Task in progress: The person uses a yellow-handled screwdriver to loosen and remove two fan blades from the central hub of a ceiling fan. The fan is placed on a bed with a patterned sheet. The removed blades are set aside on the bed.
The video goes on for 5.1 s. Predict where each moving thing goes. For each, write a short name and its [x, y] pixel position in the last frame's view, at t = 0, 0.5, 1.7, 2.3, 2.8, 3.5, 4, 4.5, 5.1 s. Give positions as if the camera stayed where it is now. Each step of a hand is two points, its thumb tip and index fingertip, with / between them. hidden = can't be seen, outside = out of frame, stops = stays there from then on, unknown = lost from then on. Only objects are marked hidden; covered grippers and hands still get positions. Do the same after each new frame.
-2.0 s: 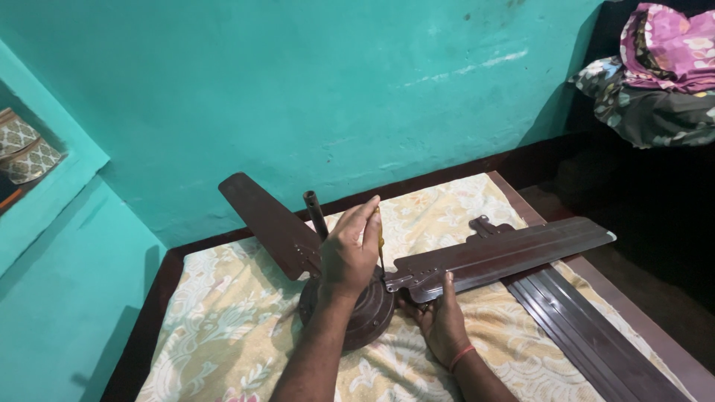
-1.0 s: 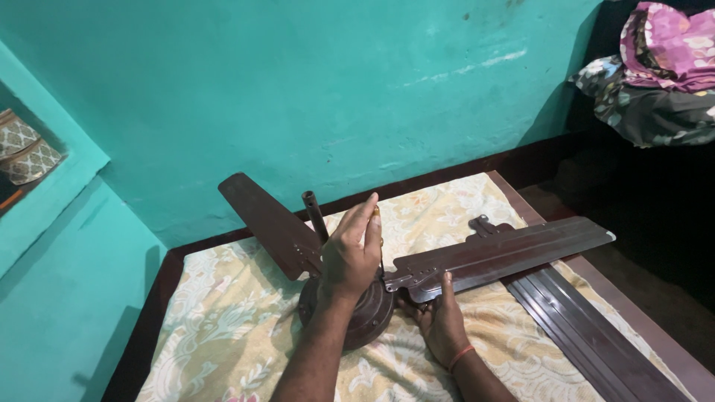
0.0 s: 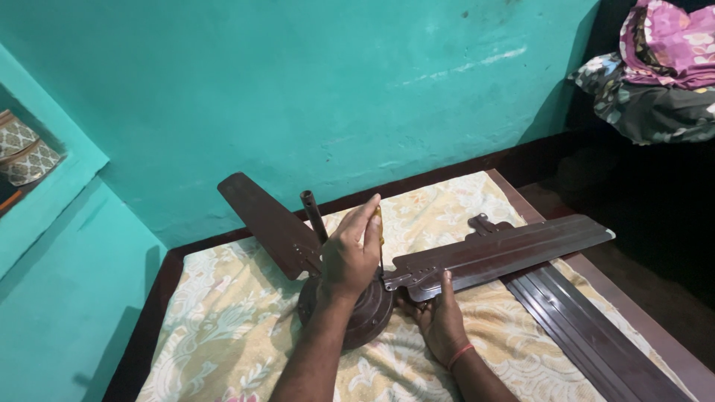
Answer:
left hand: [379, 214]/[376, 193] [378, 215]/[372, 194] [378, 218]/[373, 198] [377, 218]/[369, 197] [372, 216]/[367, 193] [371, 216]/[366, 195] [370, 217]/[365, 197] [372, 220]/[366, 200] [365, 221]/[361, 198]

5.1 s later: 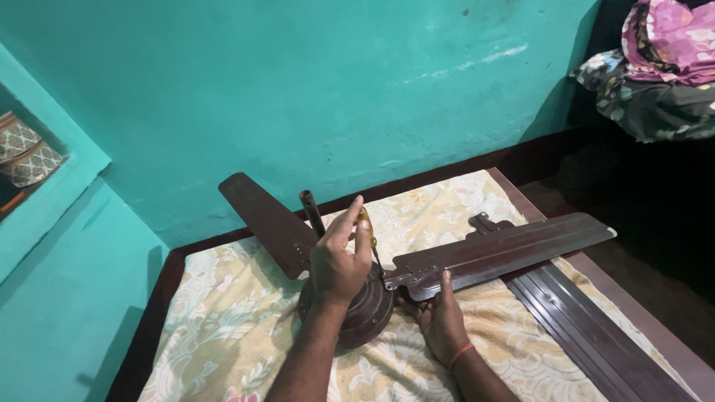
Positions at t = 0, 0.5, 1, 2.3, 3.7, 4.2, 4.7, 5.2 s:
yellow-handled screwdriver: [372, 239] [367, 238] [364, 238] [351, 249] stops
brown fan blade: [504, 252] [501, 250] [503, 249] [503, 249] [513, 246] [514, 246] [528, 246] [553, 275]
left hand: [362, 222]/[359, 198] [360, 224]/[353, 200] [359, 224]/[348, 205] [344, 238]/[333, 222] stops
right hand: [447, 271]/[414, 270] [430, 276]/[408, 285] [403, 281]/[405, 277] [406, 281]/[403, 273] [491, 290]/[461, 238] [496, 273]/[465, 234] [500, 282]/[470, 225] [513, 271]/[550, 257]

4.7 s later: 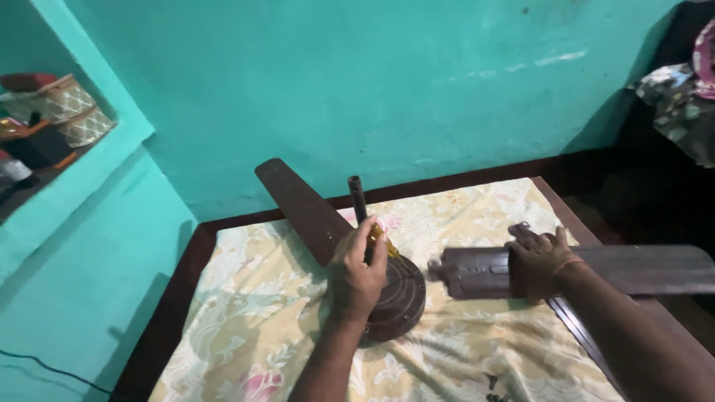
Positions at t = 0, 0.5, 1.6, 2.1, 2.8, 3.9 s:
yellow-handled screwdriver: [388, 246] [390, 248] [323, 310] [327, 319] [335, 312] [397, 241]
brown fan blade: [575, 271] [599, 306] [612, 322] stops
left hand: [383, 238]/[373, 217] [382, 237]/[373, 217] [311, 279]/[303, 258] [316, 281]/[311, 264] [324, 282]/[319, 259] [392, 230]/[385, 208]
right hand: [534, 304]/[507, 240] [550, 295]/[591, 284] [418, 305]/[421, 316] [422, 284]/[425, 308] [406, 327]/[413, 336] [426, 303]/[424, 281]

